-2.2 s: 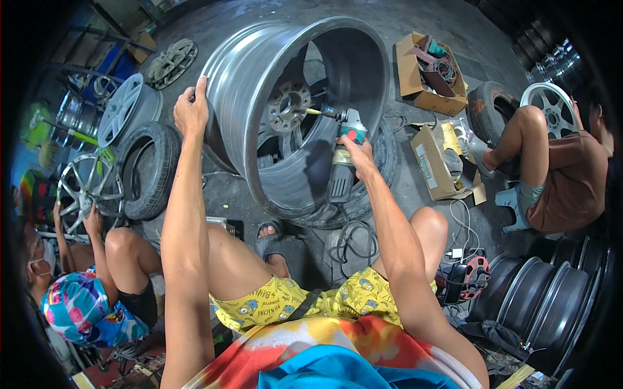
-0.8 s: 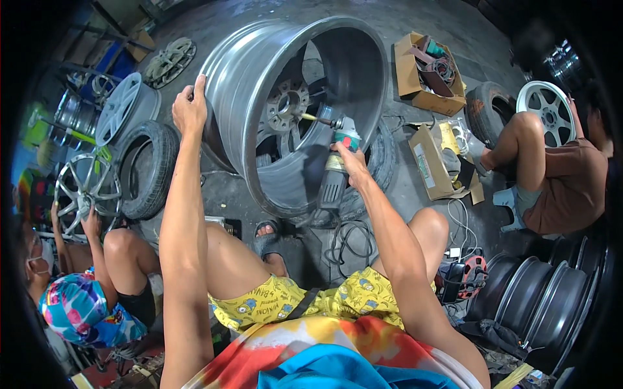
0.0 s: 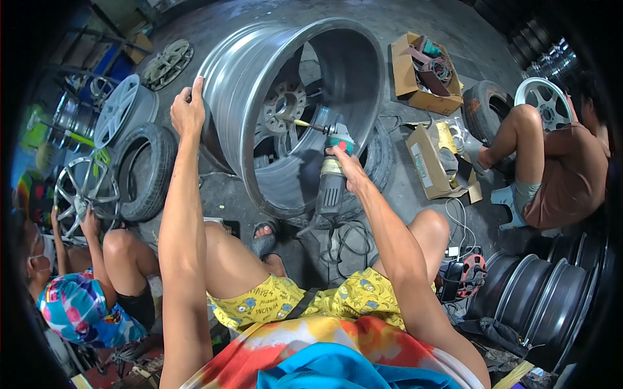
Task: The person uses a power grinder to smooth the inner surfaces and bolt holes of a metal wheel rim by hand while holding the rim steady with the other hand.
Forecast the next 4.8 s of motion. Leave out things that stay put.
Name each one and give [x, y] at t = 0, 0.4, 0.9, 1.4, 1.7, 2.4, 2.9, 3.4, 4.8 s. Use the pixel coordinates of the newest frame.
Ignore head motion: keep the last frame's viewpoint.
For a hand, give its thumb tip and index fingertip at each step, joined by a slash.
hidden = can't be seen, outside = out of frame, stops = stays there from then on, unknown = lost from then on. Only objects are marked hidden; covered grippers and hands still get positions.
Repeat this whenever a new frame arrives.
large silver wheel rim: [290, 117] [292, 117] [292, 115] [290, 113] [292, 118] [299, 110] [300, 111] [306, 118] [302, 120]
teal and black power grinder: [335, 165] [334, 157] [334, 156] [328, 166] [330, 169] [370, 181] [363, 177] [360, 167] [338, 145]
left hand: [200, 76]/[194, 88] [202, 76]/[195, 88] [203, 75]/[194, 85] [200, 76]/[196, 91] [208, 78]/[198, 89] [291, 224]/[275, 219] [295, 200]/[274, 210] [265, 165]/[239, 174] [272, 165]/[248, 178]
right hand: [329, 147]/[329, 150] [325, 141]/[349, 137] [325, 142]/[342, 139] [323, 147]/[319, 154] [328, 147]/[322, 153] [372, 161]/[364, 166] [360, 157]/[360, 161] [355, 150]/[360, 150] [324, 143]/[349, 118]

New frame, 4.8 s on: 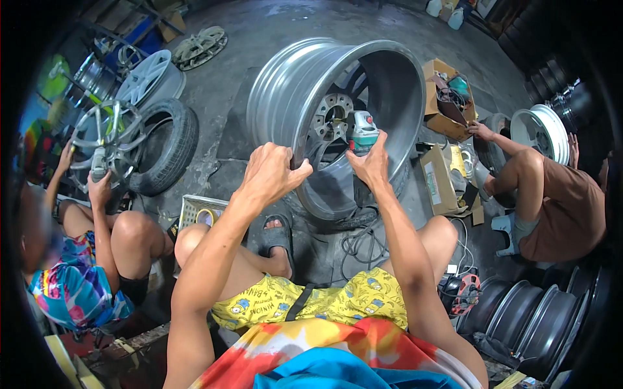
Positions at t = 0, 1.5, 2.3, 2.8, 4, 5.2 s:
left hand: [306, 159]/[280, 167] [304, 164]/[279, 173] [304, 166]/[280, 175] [304, 165]/[280, 173] [287, 116]/[263, 127] [303, 137]/[280, 145]
right hand: [351, 148]/[377, 128] [355, 150]/[383, 134] [359, 149]/[386, 134] [354, 152]/[381, 135] [357, 149]/[383, 130] [359, 156]/[385, 140]

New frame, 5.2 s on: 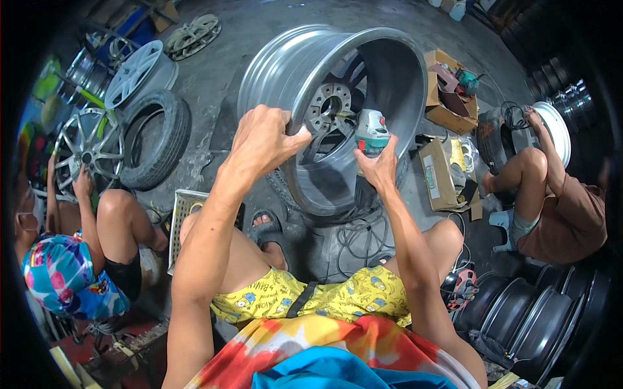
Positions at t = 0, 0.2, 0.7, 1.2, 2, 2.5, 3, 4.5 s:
teal and black power grinder: [370, 152] [373, 150] [376, 151] [372, 162] [363, 174] [359, 177] [364, 174] [365, 149]
right hand: [358, 147]/[385, 131] [360, 146]/[388, 132] [362, 146]/[389, 135] [368, 145]/[377, 143] [362, 153]/[357, 159] [357, 156]/[352, 162] [362, 156]/[359, 162] [353, 143]/[381, 129]

